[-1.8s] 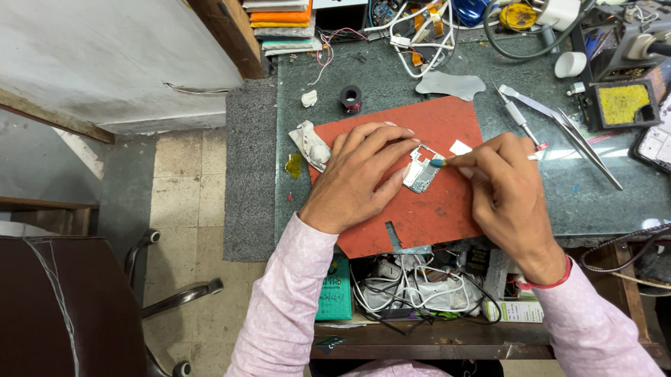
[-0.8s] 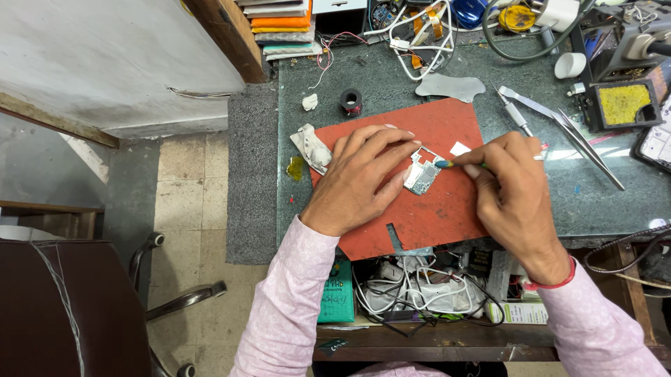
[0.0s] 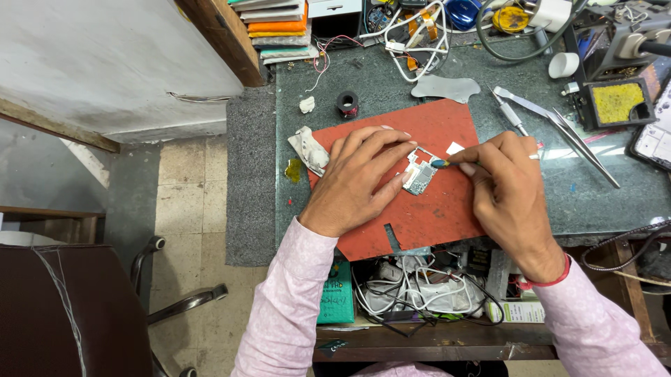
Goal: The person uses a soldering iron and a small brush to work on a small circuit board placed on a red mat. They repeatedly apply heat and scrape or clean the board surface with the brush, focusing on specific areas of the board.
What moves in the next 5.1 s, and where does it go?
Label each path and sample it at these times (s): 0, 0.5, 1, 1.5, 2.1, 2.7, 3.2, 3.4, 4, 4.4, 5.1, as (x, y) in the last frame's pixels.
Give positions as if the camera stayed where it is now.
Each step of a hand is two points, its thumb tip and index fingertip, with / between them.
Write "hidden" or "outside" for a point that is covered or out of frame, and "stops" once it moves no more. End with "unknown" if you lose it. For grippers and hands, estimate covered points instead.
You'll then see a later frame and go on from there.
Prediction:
small brush with blue head: (452, 162) (444, 168) (435, 166) (457, 186) (425, 194) (425, 193) (431, 197) (429, 186) (430, 186) (432, 188) (432, 204)
left hand: (402, 183)/(413, 145) (403, 181)/(414, 144) (403, 178)/(414, 143) (410, 198)/(411, 147) (412, 206)/(414, 154) stops
right hand: (472, 172)/(452, 164) (461, 174)/(444, 166) (450, 180)/(436, 162) (453, 188)/(453, 171) (433, 210)/(427, 188) (436, 212)/(426, 189) (437, 226)/(429, 192) (434, 215)/(428, 183) (434, 225)/(430, 189) (434, 226)/(431, 188) (430, 240)/(430, 200)

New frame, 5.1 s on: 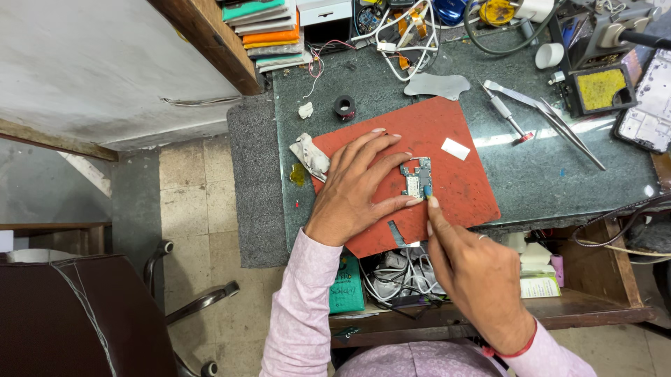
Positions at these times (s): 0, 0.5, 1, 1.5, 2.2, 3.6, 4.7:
small brush with blue head: (432, 200) (433, 197) (431, 188) (432, 181) (433, 178) (427, 179) (425, 167)
right hand: (432, 235)/(430, 197) (433, 232)/(431, 194) (434, 221)/(430, 185) (434, 214)/(430, 180) (438, 210)/(431, 180) (432, 211)/(425, 178) (430, 200)/(425, 170)

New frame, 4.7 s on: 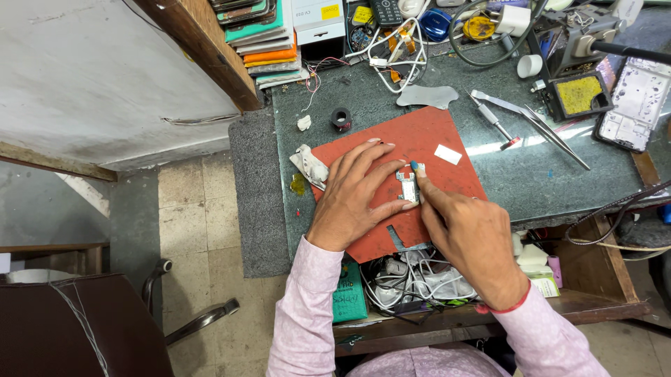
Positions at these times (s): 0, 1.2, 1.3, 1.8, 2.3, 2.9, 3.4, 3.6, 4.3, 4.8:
small brush with blue head: (419, 173) (423, 185) (424, 189) (425, 193) (425, 192) (427, 193) (428, 197) (424, 179) (422, 187) (420, 178)
right hand: (426, 204)/(419, 175) (430, 217)/(422, 185) (431, 221)/(423, 189) (431, 222)/(423, 190) (433, 222)/(425, 190) (433, 223)/(424, 191) (436, 227)/(428, 195) (433, 211)/(426, 182) (430, 220)/(422, 189) (428, 210)/(421, 182)

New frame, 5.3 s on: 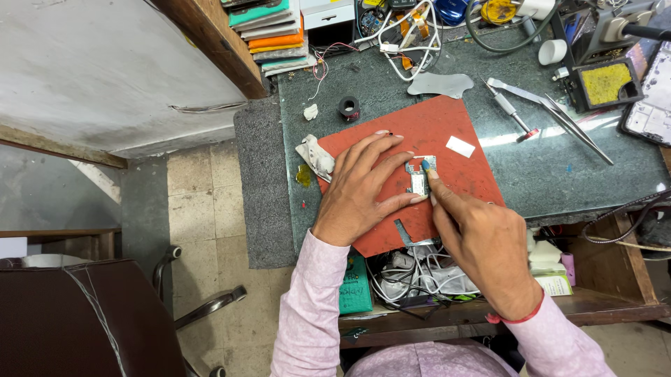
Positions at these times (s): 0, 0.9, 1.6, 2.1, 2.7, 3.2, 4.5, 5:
small brush with blue head: (431, 173) (437, 188) (437, 171) (436, 174) (433, 169) (434, 176) (440, 190) (434, 196)
right hand: (437, 208)/(430, 176) (444, 221)/(436, 187) (442, 207)/(435, 173) (441, 209)/(435, 176) (437, 202)/(432, 174) (437, 209)/(433, 178) (443, 227)/(439, 191) (437, 230)/(433, 193)

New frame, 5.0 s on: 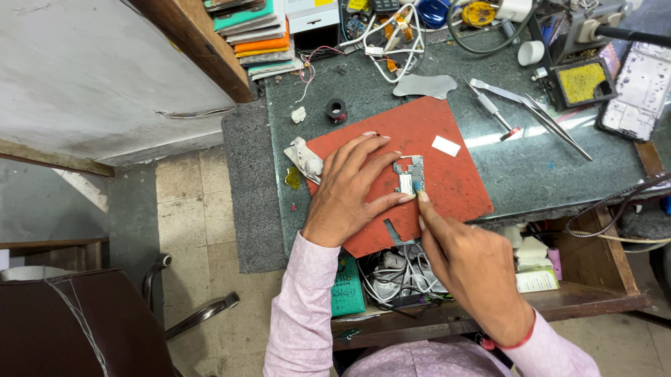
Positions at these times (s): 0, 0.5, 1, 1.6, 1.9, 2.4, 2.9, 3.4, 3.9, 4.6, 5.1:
small brush with blue head: (421, 195) (422, 195) (423, 193) (423, 190) (422, 176) (423, 183) (424, 181) (425, 181) (427, 176) (423, 164) (423, 167)
right hand: (425, 228)/(420, 192) (426, 229)/(421, 194) (427, 225)/(422, 193) (426, 223)/(422, 189) (428, 210)/(423, 178) (428, 217)/(423, 184) (430, 213)/(423, 183) (431, 211)/(424, 181) (435, 206)/(428, 175) (431, 197)/(423, 168) (431, 199)/(424, 169)

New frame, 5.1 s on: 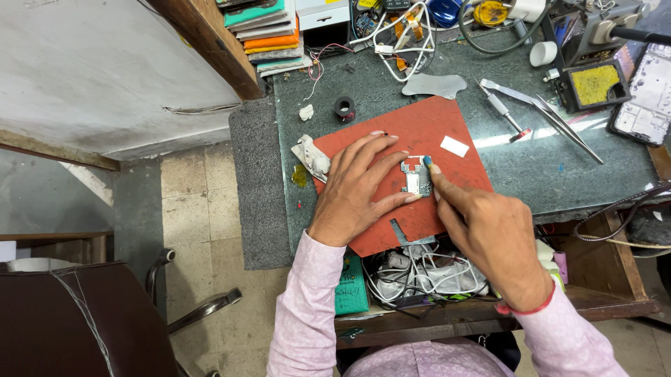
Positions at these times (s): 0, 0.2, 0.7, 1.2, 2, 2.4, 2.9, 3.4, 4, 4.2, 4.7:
small brush with blue head: (433, 168) (434, 183) (434, 186) (436, 187) (432, 198) (430, 189) (429, 183) (430, 184) (430, 195) (432, 181) (432, 180)
right hand: (440, 201)/(433, 170) (443, 215)/(434, 184) (437, 220)/(433, 186) (438, 221)/(434, 187) (435, 231)/(431, 195) (434, 223)/(428, 188) (435, 219)/(428, 184) (435, 220)/(430, 185) (434, 228)/(428, 194) (439, 215)/(431, 183) (438, 213)/(431, 182)

